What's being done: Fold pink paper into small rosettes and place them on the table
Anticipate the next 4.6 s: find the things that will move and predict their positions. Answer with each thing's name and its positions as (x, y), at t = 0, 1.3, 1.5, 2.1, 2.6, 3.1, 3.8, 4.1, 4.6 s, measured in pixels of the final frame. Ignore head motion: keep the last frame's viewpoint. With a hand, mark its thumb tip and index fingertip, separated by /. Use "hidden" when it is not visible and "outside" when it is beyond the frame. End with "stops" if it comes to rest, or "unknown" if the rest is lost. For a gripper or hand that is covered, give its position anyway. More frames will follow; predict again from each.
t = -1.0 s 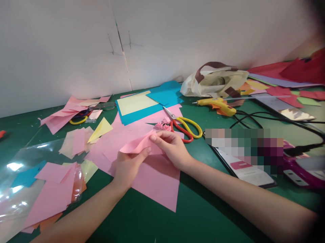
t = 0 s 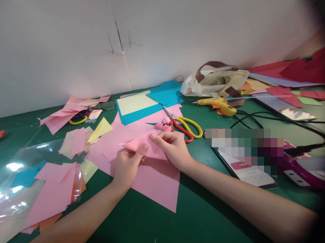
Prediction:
small pink folding paper: (144, 145) (145, 142) (146, 142) (143, 143) (139, 139) (128, 136) (138, 135) (133, 142) (142, 141)
left hand: (148, 145)/(145, 156) (141, 142)/(139, 146) (139, 142)/(139, 146) (152, 147)/(150, 157) (146, 142)/(144, 154) (134, 138)/(134, 148) (139, 140)/(136, 141) (144, 145)/(136, 131) (137, 141)/(138, 139)
right hand: (150, 136)/(157, 148) (156, 133)/(160, 143) (155, 133)/(159, 143) (154, 135)/(158, 145) (143, 150)/(147, 137) (147, 139)/(156, 128) (150, 138)/(149, 142) (151, 143)/(149, 144) (154, 139)/(151, 136)

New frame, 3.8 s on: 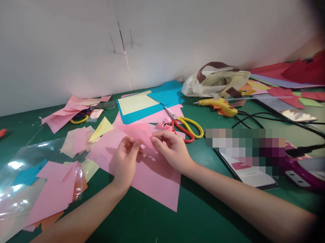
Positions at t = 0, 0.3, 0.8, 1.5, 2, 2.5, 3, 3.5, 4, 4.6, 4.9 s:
small pink folding paper: (140, 134) (135, 141) (144, 140) (146, 139) (151, 137) (148, 140) (146, 143) (146, 148) (146, 152) stops
left hand: (141, 139)/(138, 141) (146, 144)/(138, 130) (139, 141)/(140, 139) (126, 141)/(125, 134) (141, 140)/(138, 132) (141, 141)/(139, 135) (142, 143)/(142, 141) (142, 143)/(143, 144) (143, 143)/(144, 146) (143, 146)/(145, 147) (143, 146)/(145, 148)
right hand: (152, 138)/(151, 141) (153, 142)/(151, 143) (156, 138)/(152, 135) (169, 138)/(160, 143) (170, 139)/(162, 132) (153, 139)/(151, 130) (151, 140)/(150, 141) (149, 142)/(146, 143) (150, 144)/(146, 145) (150, 145)/(147, 147) (150, 147)/(147, 147)

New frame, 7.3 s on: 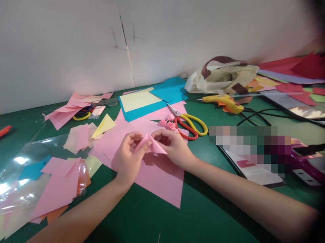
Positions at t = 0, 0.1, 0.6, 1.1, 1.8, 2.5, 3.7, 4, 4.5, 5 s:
small pink folding paper: (150, 144) (150, 143) (145, 139) (146, 141) (148, 145) (148, 143) (145, 142) (150, 145) (147, 139) (145, 138)
left hand: (149, 139)/(143, 137) (148, 140)/(142, 134) (147, 139)/(147, 136) (149, 139)/(147, 136) (153, 144)/(155, 151) (154, 143)/(152, 139) (150, 140)/(148, 143) (156, 144)/(156, 148) (152, 141)/(148, 138) (148, 138)/(147, 143)
right hand: (150, 141)/(150, 141) (151, 139)/(149, 142) (150, 139)/(148, 142) (153, 138)/(149, 136) (154, 138)/(151, 142) (155, 136)/(156, 141) (154, 138)/(152, 138) (154, 139)/(153, 142) (156, 137)/(154, 136) (163, 138)/(150, 136)

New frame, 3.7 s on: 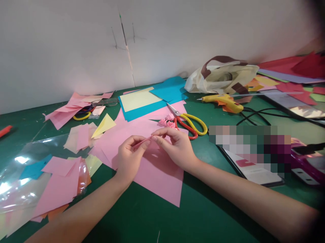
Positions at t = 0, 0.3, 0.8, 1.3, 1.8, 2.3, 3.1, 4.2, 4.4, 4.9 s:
small pink folding paper: (145, 141) (149, 144) (146, 139) (144, 137) (141, 137) (139, 136) (145, 136) (144, 135) (145, 136) (142, 135)
left hand: (150, 139)/(148, 143) (156, 143)/(155, 148) (152, 141)/(148, 138) (147, 138)/(147, 143) (144, 136)/(144, 141) (143, 135)/(141, 142) (150, 140)/(149, 143) (148, 137)/(145, 133) (148, 138)/(146, 134) (147, 136)/(144, 135)
right hand: (153, 137)/(151, 138) (153, 138)/(152, 142) (155, 137)/(154, 136) (162, 138)/(149, 136) (158, 139)/(146, 143) (160, 139)/(144, 137) (154, 135)/(156, 137) (151, 139)/(150, 138) (152, 136)/(152, 141) (154, 137)/(154, 137)

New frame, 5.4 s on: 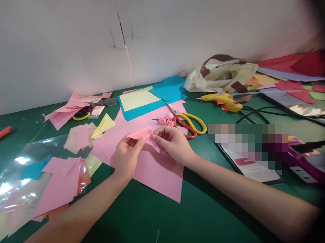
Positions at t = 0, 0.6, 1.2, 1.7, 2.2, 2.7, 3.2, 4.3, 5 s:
left hand: (146, 136)/(142, 134) (147, 139)/(144, 136) (151, 142)/(150, 146) (146, 137)/(145, 137) (148, 139)/(148, 136) (146, 138)/(149, 136) (143, 134)/(147, 141) (152, 141)/(152, 141) (154, 143)/(150, 130)
right hand: (151, 136)/(155, 138) (151, 137)/(154, 137) (152, 138)/(147, 127) (153, 139)/(149, 120) (154, 137)/(151, 120) (154, 138)/(154, 131) (157, 139)/(148, 141) (151, 137)/(151, 132) (152, 138)/(146, 132)

